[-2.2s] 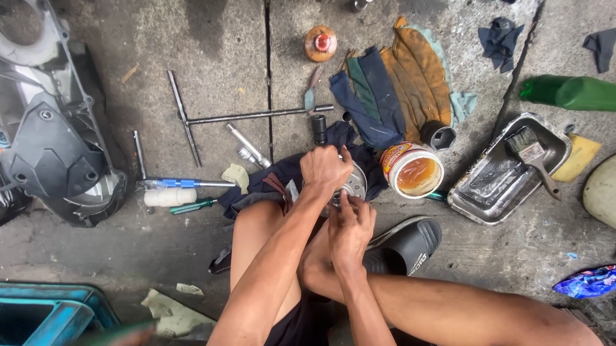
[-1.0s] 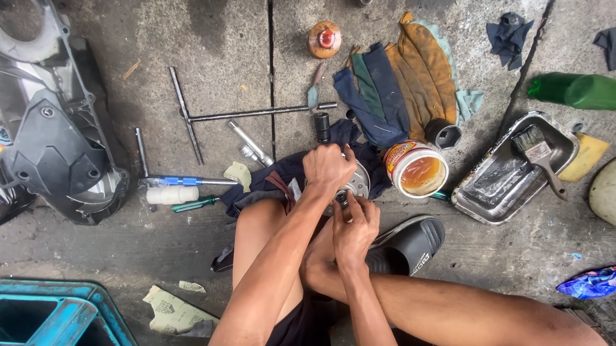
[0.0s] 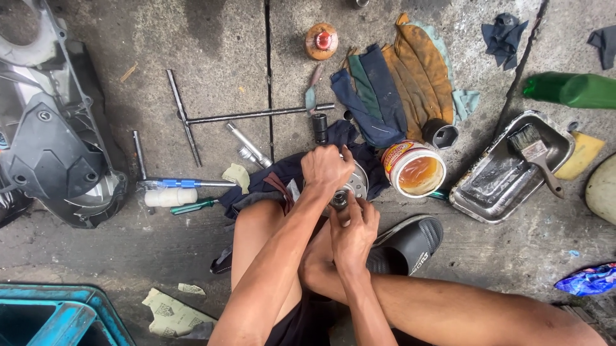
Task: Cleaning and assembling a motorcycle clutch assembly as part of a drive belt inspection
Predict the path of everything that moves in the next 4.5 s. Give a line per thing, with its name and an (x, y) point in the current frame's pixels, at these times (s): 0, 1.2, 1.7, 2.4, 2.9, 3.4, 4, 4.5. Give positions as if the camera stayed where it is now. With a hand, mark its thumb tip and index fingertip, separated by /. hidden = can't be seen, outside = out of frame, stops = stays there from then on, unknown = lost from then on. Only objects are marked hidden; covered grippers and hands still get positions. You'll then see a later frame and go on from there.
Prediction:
right hand: (330, 208)/(347, 192) (329, 202)/(343, 207) (327, 204)/(345, 196) (330, 203)/(345, 197) (330, 207)/(340, 196) stops

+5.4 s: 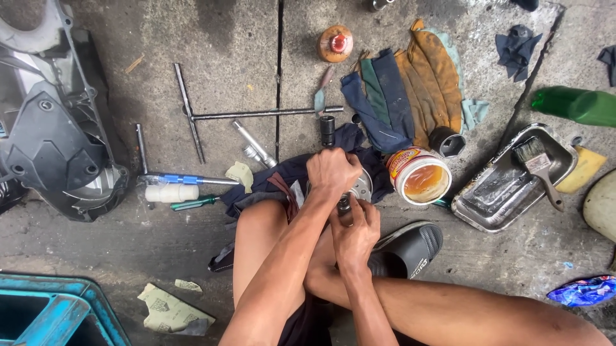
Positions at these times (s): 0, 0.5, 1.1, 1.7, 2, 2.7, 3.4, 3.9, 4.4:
right hand: (334, 207)/(348, 196) (334, 206)/(355, 197) (335, 209)/(352, 200) (336, 207)/(349, 196) (336, 205)/(354, 200) (335, 207)/(348, 211) (338, 210)/(349, 193) (339, 197)/(355, 204) (343, 199)/(357, 198)

